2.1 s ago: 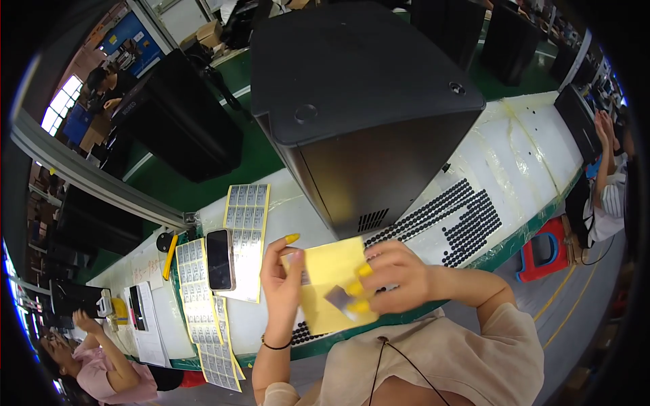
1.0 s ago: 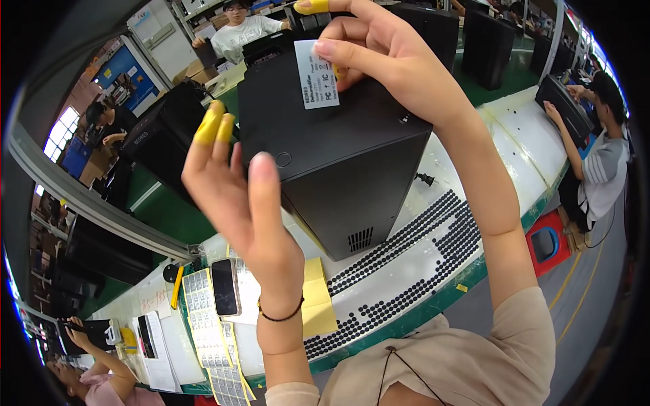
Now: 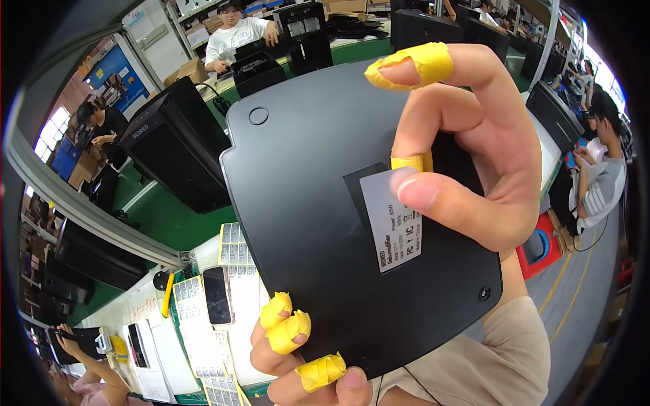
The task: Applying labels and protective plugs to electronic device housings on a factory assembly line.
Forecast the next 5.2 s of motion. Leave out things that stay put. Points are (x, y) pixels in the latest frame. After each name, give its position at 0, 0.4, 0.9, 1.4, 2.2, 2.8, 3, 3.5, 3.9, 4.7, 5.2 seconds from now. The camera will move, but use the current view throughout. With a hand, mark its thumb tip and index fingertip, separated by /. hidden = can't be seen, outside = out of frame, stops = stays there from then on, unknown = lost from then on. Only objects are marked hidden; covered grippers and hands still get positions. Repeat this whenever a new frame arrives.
black dehumidifier housing: (361, 218) (358, 218) (370, 216) (345, 167) (326, 154) stops
silver product label: (392, 220) (396, 228) (401, 228) (327, 118) (318, 86) stops
white sheet of black pads: (419, 262) (419, 262) (419, 262) (419, 262) (401, 284) (388, 284) (389, 281) (386, 287) stops
round black rubber pad: hidden hidden hidden hidden hidden hidden hidden (474, 159) (407, 110) hidden hidden
round black rubber pad: hidden hidden hidden hidden hidden hidden hidden hidden hidden (251, 219) (286, 163)
left hand: (351, 354)/(326, 348) (356, 375)/(331, 360) (402, 382)/(385, 387) (281, 255)/(249, 187) (376, 318)/(376, 299) (364, 311)/(358, 290) (366, 311)/(368, 298) (366, 305)/(364, 299) (356, 296)/(350, 295) (247, 226)/(228, 212) (273, 166)/(262, 156)
right hand: (406, 187)/(389, 53) (412, 199)/(398, 68) (444, 215)/(400, 188) (459, 97)/(459, 62) (419, 296)/(417, 293) (414, 291)/(412, 287) (413, 290)/(413, 285) (462, 168)/(476, 153) (414, 118)/(421, 101) (426, 123)/(437, 106) (431, 124)/(437, 115)

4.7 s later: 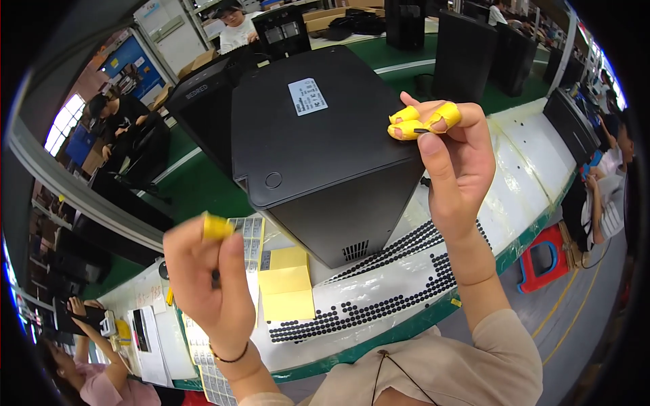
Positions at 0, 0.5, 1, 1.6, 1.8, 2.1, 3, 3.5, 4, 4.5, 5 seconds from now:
black dehumidifier housing: (327, 157) (327, 157) (327, 157) (327, 157) (327, 157) (327, 157) (327, 157) (323, 148) (351, 116) (373, 76) (394, 75)
silver product label: (308, 96) (308, 96) (308, 96) (308, 96) (308, 96) (308, 96) (308, 96) (314, 92) (347, 65) (377, 51) (390, 19)
round black rubber pad: (238, 230) (269, 179) hidden hidden hidden (269, 185) (269, 185) (254, 193) (300, 146) (350, 122) hidden
round black rubber pad: (420, 131) (420, 136) (368, 50) (326, 47) (329, 49) hidden hidden hidden hidden hidden hidden
left hand: (234, 236)/(215, 224) (255, 183)/(244, 173) (257, 221)/(261, 204) (265, 224)/(261, 190) (266, 224)/(261, 190) (208, 119)/(170, 83) (235, 79)/(243, 51) (379, 267)/(387, 241) (420, 189)/(426, 172) (410, 146)/(417, 131) (409, 206)/(420, 189)
right hand: (417, 140)/(431, 121) (420, 142)/(429, 131) (374, 57)/(376, 49) (331, 48)/(339, 43) (338, 51)/(341, 51) (352, 57)/(339, 57) (351, 54)/(333, 56) (411, 107)/(377, 84) (419, 92)/(398, 80) (438, 88)/(425, 80) (411, 29)/(399, 25)

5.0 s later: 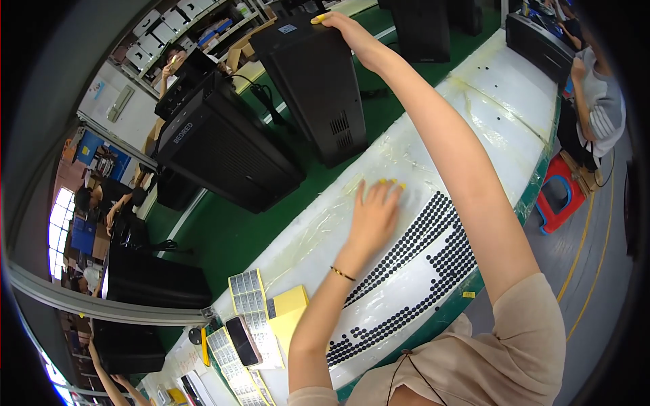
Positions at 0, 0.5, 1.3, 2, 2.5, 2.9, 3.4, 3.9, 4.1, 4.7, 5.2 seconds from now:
black dehumidifier housing: (317, 89) (292, 99) (251, 125) (251, 125) (251, 125) hidden hidden hidden hidden hidden hidden
black dehumidifier housing: (229, 147) (229, 147) (231, 139) (308, 207) (270, 201) (299, 190) (299, 212) stops
silver product label: (287, 28) (266, 38) (238, 57) (238, 57) hidden hidden hidden hidden hidden hidden hidden
silver product label: (271, 308) (271, 308) (271, 308) (271, 308) (271, 308) (271, 308) (271, 308) (271, 308) (271, 308) (275, 307) (264, 385)
yellow label backing sheet: (289, 317) (289, 317) (289, 317) (289, 317) (289, 317) (289, 317) (289, 317) (289, 317) (289, 317) (299, 326) (296, 324)
left hand: (394, 209)/(399, 189) (399, 225)/(394, 205) (244, 222)/(250, 208) (248, 231)/(258, 217) (251, 254)/(216, 213) (315, 295)/(189, 265) (269, 308)/(266, 295) (274, 304)/(270, 290) (275, 305)/(270, 288) (278, 305)/(271, 289) (256, 289)/(239, 276)
right hand: (323, 22)/(311, 23) (307, 22)/(316, 11) (235, 71)/(245, 59) (351, 129)/(333, 142) (330, 151)/(326, 133) (383, 177)/(373, 155) (425, 228)/(410, 205) (298, 326)/(296, 318) (284, 299)/(281, 292) (284, 300)/(285, 297) (292, 385)/(288, 392)

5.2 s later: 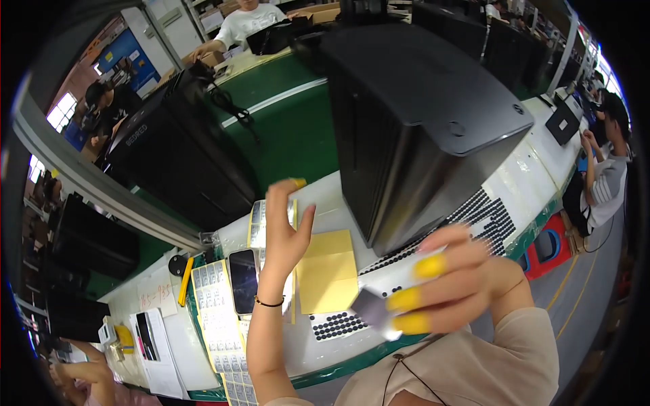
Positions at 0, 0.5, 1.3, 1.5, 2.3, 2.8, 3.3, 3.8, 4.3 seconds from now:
black dehumidifier housing: (416, 132) (416, 132) (442, 184) (445, 195) (463, 183) (454, 167) (419, 134) stops
silver product label: (372, 310) (467, 39) (506, 153) (516, 172) (500, 175) (457, 117) (424, 59) stops
left hand: (310, 212)/(299, 189) (448, 131)/(354, 53) (522, 354)/(427, 283) (530, 325)/(493, 298) (541, 294)/(449, 271) (514, 261)/(437, 158) (407, 239)/(398, 182) (382, 305)/(385, 288) (365, 299)/(366, 285)
right hand: (396, 314)/(397, 320) (492, 18)/outside (526, 120)/(498, 27) (536, 144)/(523, 47) (525, 138)/(526, 69) (538, 49)/(522, 21) (411, 290)/(405, 283) (403, 299)/(399, 292) (422, 278)/(425, 270)

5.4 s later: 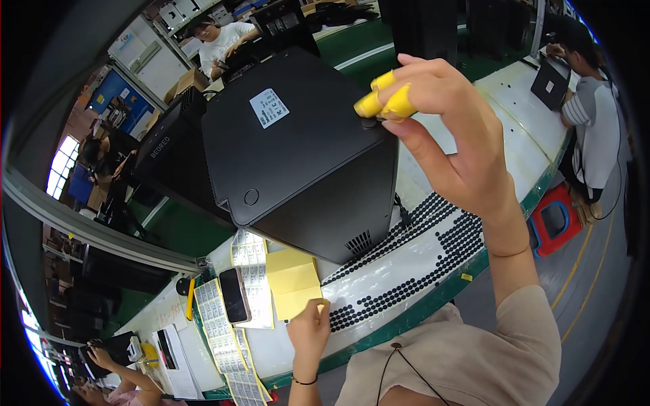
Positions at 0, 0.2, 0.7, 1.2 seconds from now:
round black rubber pad: hidden (288, 282) (255, 192) (250, 197)
round black rubber pad: (382, 119) (394, 112) (391, 107) (376, 101)
left hand: (326, 307)/(321, 305) (286, 288)/(275, 284) (239, 195)/(229, 186) (224, 221)/(227, 208)
right hand: (395, 121)/(397, 106) (396, 115)/(402, 99) (393, 106)/(399, 100) (381, 96)/(383, 87)

